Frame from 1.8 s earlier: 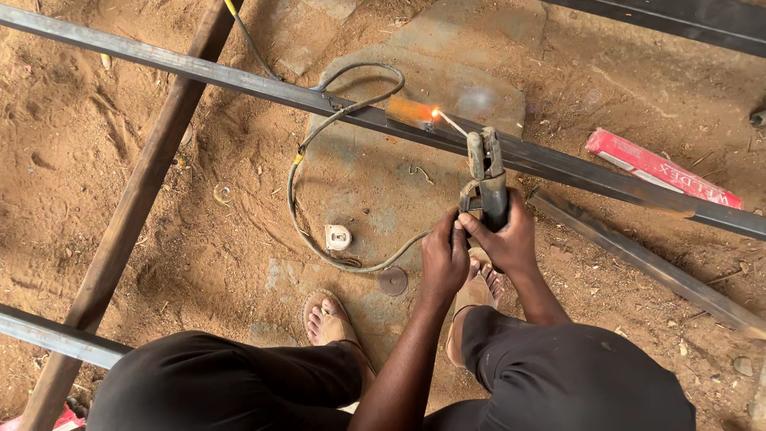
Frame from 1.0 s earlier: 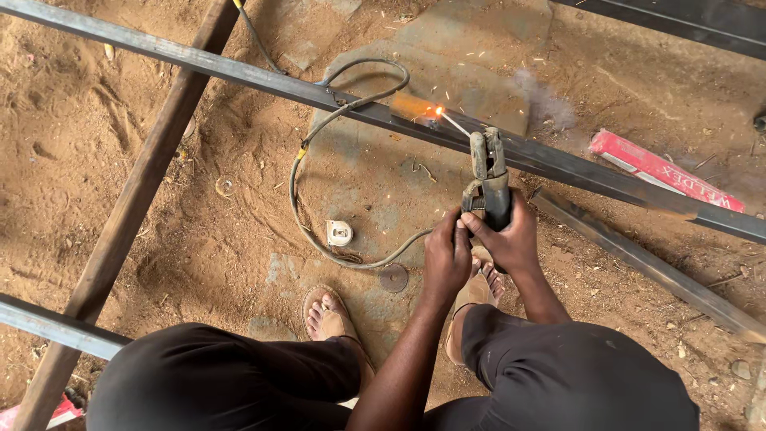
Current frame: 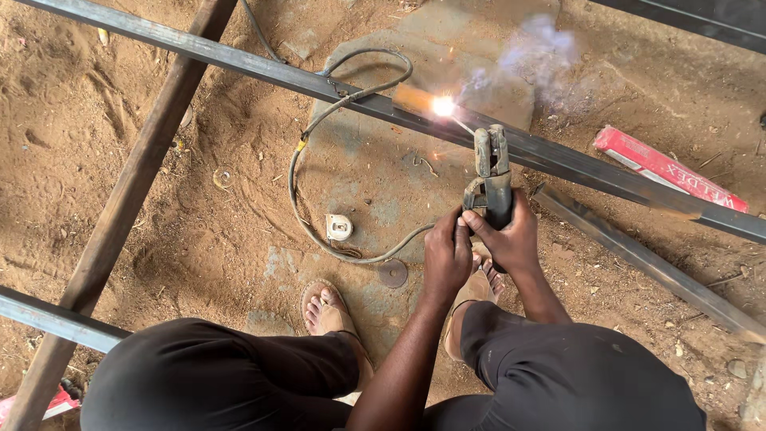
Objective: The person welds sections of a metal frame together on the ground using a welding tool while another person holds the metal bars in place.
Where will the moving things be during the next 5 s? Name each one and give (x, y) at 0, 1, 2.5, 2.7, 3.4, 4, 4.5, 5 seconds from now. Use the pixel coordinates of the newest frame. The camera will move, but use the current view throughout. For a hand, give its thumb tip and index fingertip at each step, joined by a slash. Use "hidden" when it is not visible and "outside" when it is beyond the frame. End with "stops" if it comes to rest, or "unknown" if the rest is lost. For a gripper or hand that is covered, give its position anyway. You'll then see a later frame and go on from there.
welding electrode holder with rod: (497, 189) (495, 190) (496, 190) (497, 189) (496, 191) (507, 193) (437, 209) (355, 194)
left hand: (462, 220)/(461, 205) (461, 220)/(460, 205) (461, 221)/(461, 204) (462, 221)/(462, 206) (462, 220)/(461, 204) (470, 223)/(471, 205) (474, 227)/(441, 200) (395, 202)/(362, 188)
right hand: (466, 215)/(492, 197) (465, 214)/(491, 198) (467, 215)/(493, 196) (467, 215)/(493, 197) (467, 215)/(491, 196) (475, 217)/(502, 195) (473, 224)/(452, 197) (538, 171)/(556, 141)

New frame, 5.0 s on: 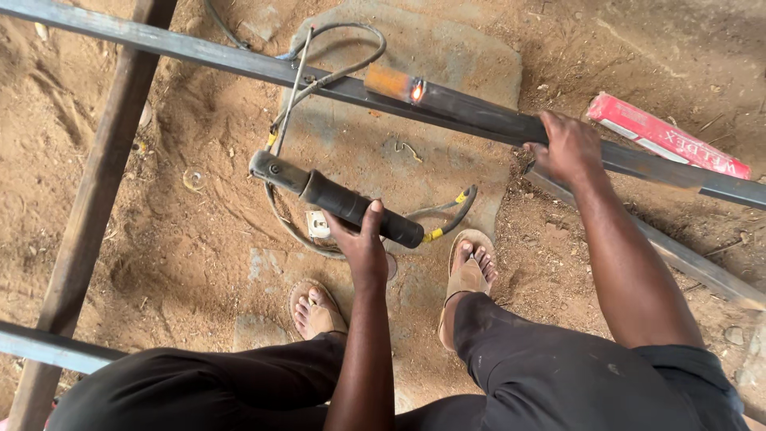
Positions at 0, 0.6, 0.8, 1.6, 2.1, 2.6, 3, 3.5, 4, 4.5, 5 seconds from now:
welding electrode holder with rod: (335, 199) (344, 196) (347, 196) (452, 183) (487, 171) (479, 178) stops
left hand: (379, 204)/(342, 189) (384, 203)/(341, 189) (388, 203)/(341, 192) (464, 215)/(411, 180) (452, 206)/(444, 175) (444, 210)/(437, 180) stops
right hand: (529, 150)/(546, 117) (522, 164)/(525, 117) (521, 160)/(533, 113) (441, 216)/(444, 176) (459, 199)/(488, 159) (444, 200)/(478, 166) stops

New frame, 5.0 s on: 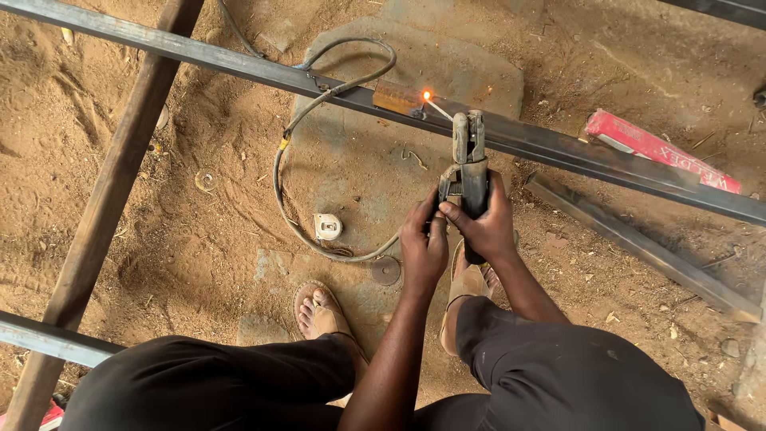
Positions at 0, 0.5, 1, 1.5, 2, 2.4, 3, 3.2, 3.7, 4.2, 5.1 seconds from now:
welding electrode holder with rod: (473, 183) (473, 185) (473, 186) (471, 188) (470, 186) (469, 187) (468, 187) (467, 187) (468, 189) (477, 189) (354, 203)
left hand: (439, 214)/(435, 187) (438, 215)/(437, 187) (438, 217)/(437, 189) (436, 216)/(434, 189) (434, 218)/(434, 190) (435, 215)/(433, 190) (434, 217)/(432, 192) (434, 218)/(431, 192) (434, 219)/(432, 192) (440, 221)/(437, 195) (382, 200)/(339, 196)
right hand: (442, 206)/(472, 173) (442, 208)/(472, 174) (443, 209)/(472, 176) (441, 209)/(468, 174) (440, 209)/(468, 175) (438, 209)/(468, 178) (438, 211)/(467, 176) (438, 211)/(467, 176) (438, 211)/(466, 178) (446, 213)/(476, 179) (530, 152)/(549, 131)

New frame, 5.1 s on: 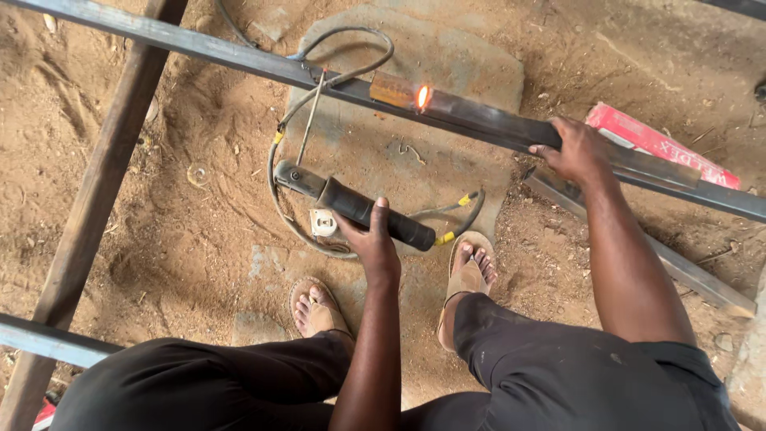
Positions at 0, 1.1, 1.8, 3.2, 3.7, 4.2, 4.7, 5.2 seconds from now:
welding electrode holder with rod: (354, 206) (350, 205) (358, 203) (402, 176) (400, 170) (401, 170) (399, 169) (394, 169)
short square steel tube with rusty end: (535, 132) (526, 117) (531, 136) stops
left hand: (383, 203)/(338, 199) (379, 203)/(332, 199) (386, 203)/(336, 202) (429, 192)/(376, 168) (424, 187)/(368, 162) (426, 188)/(374, 162) (424, 187)/(373, 162) (420, 186)/(370, 160)
right hand: (530, 154)/(550, 132) (522, 148)/(555, 115) (522, 160)/(536, 122) stops

